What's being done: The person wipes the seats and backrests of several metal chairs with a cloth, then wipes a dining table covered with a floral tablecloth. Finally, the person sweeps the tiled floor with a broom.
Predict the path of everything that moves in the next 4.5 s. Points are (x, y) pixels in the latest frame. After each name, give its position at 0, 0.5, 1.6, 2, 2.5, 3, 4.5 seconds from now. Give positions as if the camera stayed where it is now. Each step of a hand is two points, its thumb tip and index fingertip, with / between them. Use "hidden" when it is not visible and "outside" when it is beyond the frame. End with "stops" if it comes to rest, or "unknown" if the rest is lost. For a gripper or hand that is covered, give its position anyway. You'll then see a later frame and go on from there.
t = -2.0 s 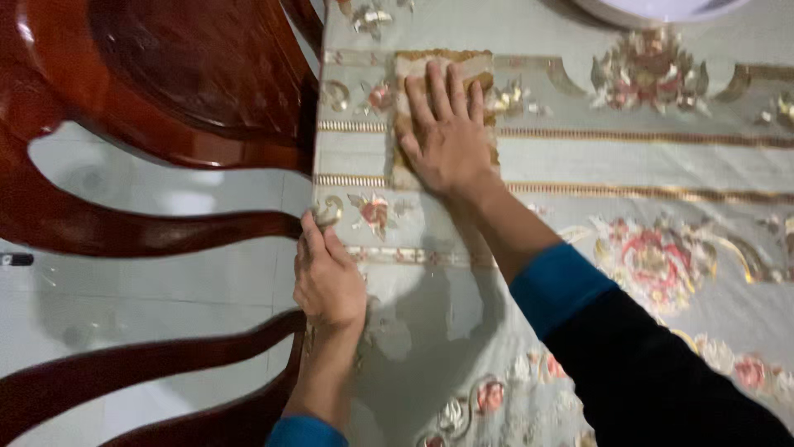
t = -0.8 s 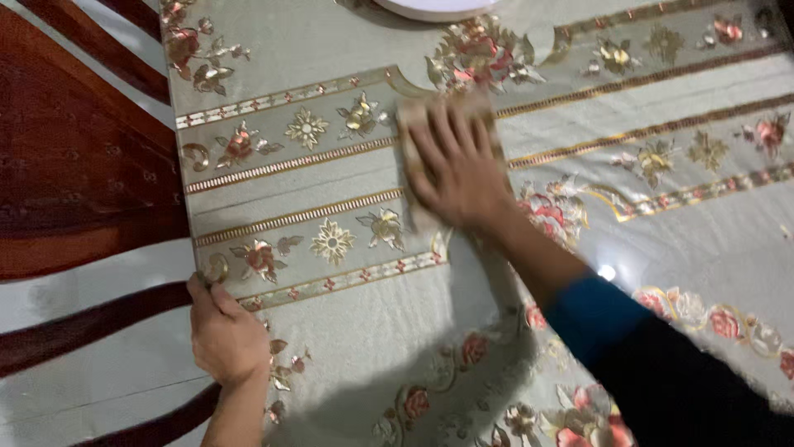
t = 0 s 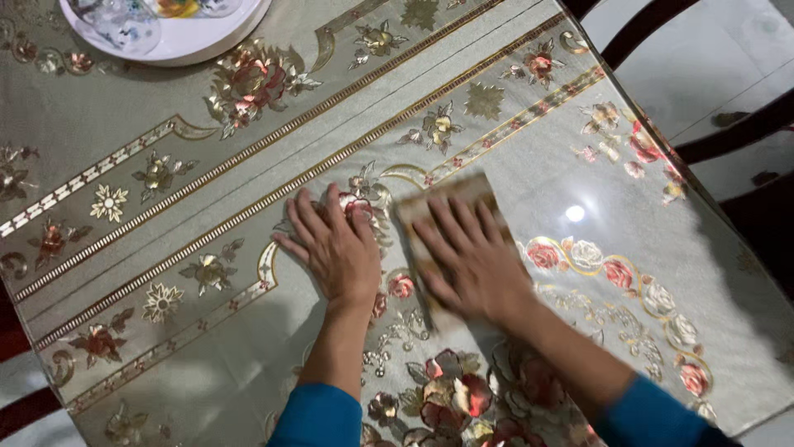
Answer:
tan and white striped cloth: (462, 248) (447, 180) (687, 265) (557, 98) outside (593, 247) (405, 67)
left hand: (359, 210)/(334, 187) (360, 214)/(326, 189) (437, 198)/(400, 154) (475, 118)/(462, 79) (471, 125)/(466, 82) (471, 126)/(465, 84) (214, 222)/(184, 196)
right hand: (424, 270)/(419, 215) (408, 197)/(410, 145) (637, 252)/(678, 210) (517, 92)/(546, 45) outside (544, 253)/(566, 200) (376, 94)/(382, 76)

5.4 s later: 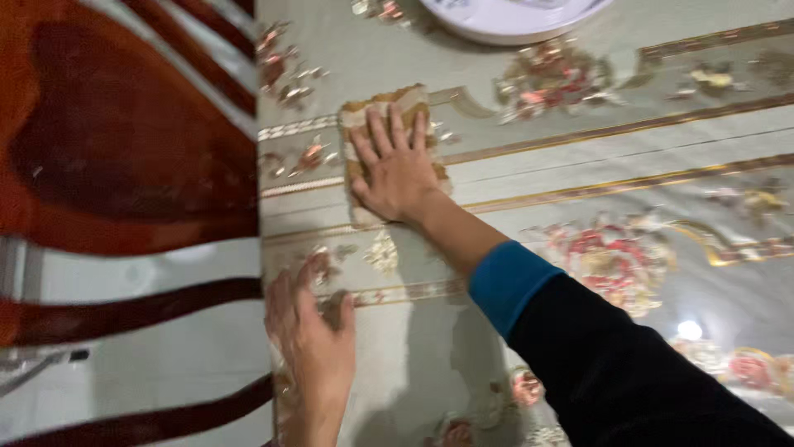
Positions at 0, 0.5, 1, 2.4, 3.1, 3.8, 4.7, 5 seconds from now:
tan and white striped cloth: (392, 154) (299, 361) (526, 237) (325, 434) outside outside outside outside
left hand: (350, 300)/(307, 270) (282, 406)/(220, 383) (421, 403)/(378, 344) outside outside outside outside outside
right hand: (352, 179)/(356, 126) (268, 423)/(241, 369) (493, 271)/(492, 214) outside/(283, 427) outside outside outside outside

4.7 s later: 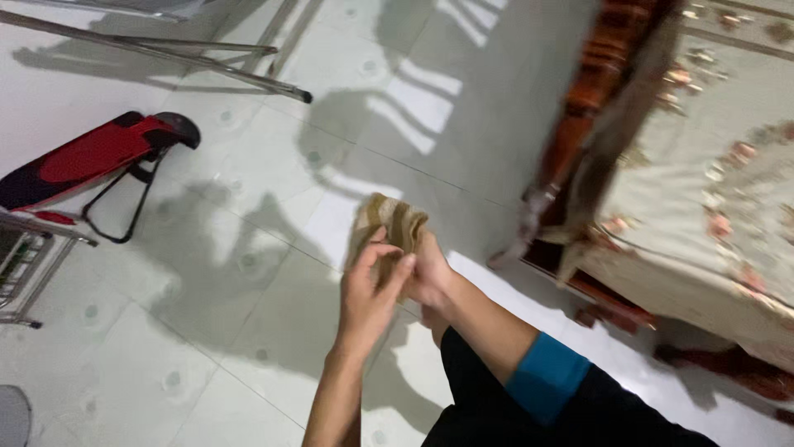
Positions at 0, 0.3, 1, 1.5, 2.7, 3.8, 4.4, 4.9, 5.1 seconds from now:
tan and white striped cloth: (390, 228) (291, 126) outside outside outside outside outside outside outside
left hand: (407, 257)/(398, 248) (266, 118)/(257, 111) outside outside outside outside outside outside outside
right hand: (404, 215)/(367, 220) (303, 100)/(274, 107) outside outside outside outside outside outside outside

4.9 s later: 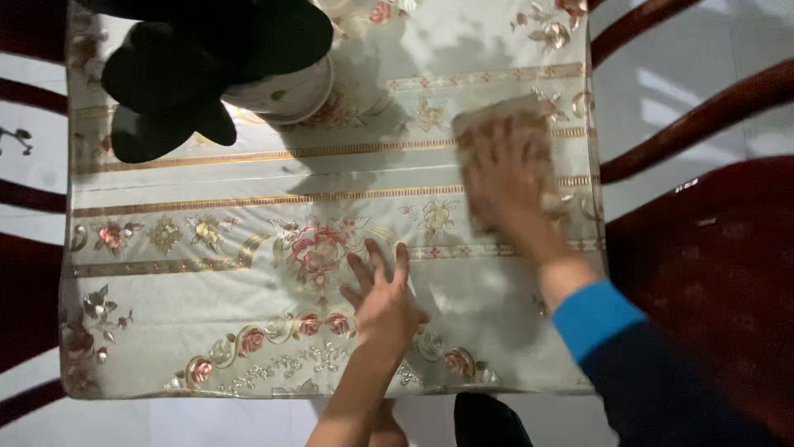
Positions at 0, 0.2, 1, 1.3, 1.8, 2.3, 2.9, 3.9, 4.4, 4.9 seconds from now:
tan and white striped cloth: (506, 164) (475, 283) (579, 313) (561, 215) (553, 31) (541, 96) (428, 78) (555, 139) (569, 265) (578, 285)
left hand: (427, 321)/(400, 245) (431, 319)/(404, 244) (503, 261)/(508, 183) (508, 188)/(509, 100) (489, 182)/(499, 94) (489, 177)/(482, 96) (349, 193)/(337, 163) (437, 234)/(431, 193) (501, 263)/(498, 220) (499, 286)/(497, 238)
right hand: (467, 173)/(476, 135) (434, 294)/(436, 252) (531, 285)/(558, 253) (524, 199)/(546, 164) (515, 15)/outside (499, 83)/(511, 41) (386, 82)/(385, 40) (510, 131)/(525, 93) (522, 248)/(543, 211) (547, 268)/(568, 231)

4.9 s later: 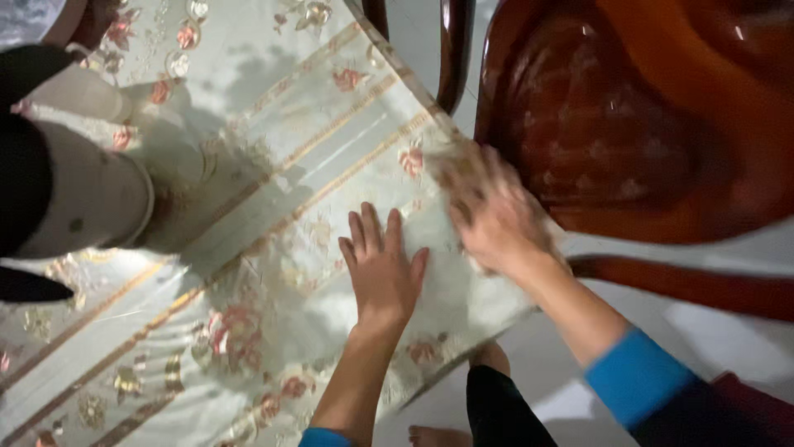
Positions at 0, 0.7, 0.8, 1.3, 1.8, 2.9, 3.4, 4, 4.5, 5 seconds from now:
tan and white striped cloth: (489, 204) (256, 413) (289, 391) (241, 403) (78, 403) (154, 388) outside (89, 442) (46, 352) (65, 359)
left hand: (425, 251)/(393, 211) outside outside outside outside (128, 419)/(81, 424) outside (123, 425)/(67, 432) (84, 343)/(38, 329) (108, 354)/(60, 335)
right hand: (452, 207)/(451, 163) outside/(196, 424) (260, 413)/(233, 387) (230, 424)/(199, 403) (70, 444)/(76, 429) (161, 426)/(124, 406) outside (153, 420)/(117, 393) (149, 427)/(122, 386) (122, 337)/(104, 293)

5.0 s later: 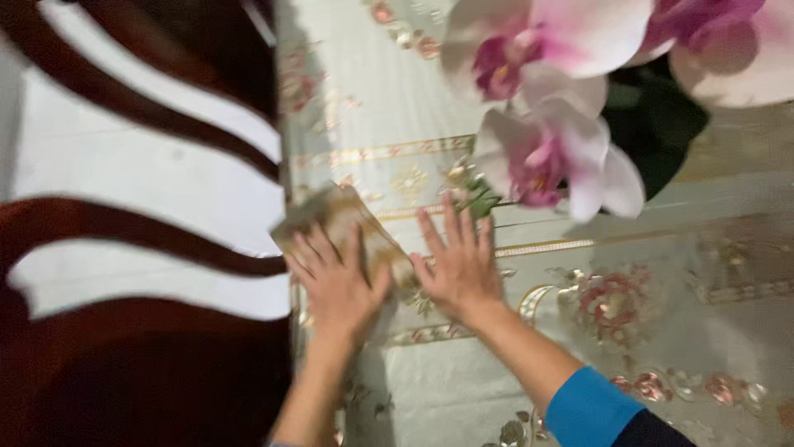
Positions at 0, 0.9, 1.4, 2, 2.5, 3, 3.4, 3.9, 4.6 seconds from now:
tan and white striped cloth: (345, 246) (344, 218) (440, 103) (331, 135) (341, 244) (333, 241) (383, 372) (579, 342) (439, 142)
left hand: (386, 264)/(351, 221) (388, 222)/(352, 181) (484, 124)/(478, 74) (374, 146)/(345, 104) (380, 257)/(346, 213) (362, 260)/(333, 219) (416, 395)/(392, 343) (575, 354)/(599, 312) (393, 248)/(362, 194)
right hand: (414, 256)/(424, 207) (420, 278)/(426, 220) (414, 287)/(431, 235) (418, 272)/(426, 217) (414, 256)/(422, 204) (415, 249)/(425, 199) (415, 268)/(428, 234) (558, 344)/(583, 300) (400, 144)/(406, 91)

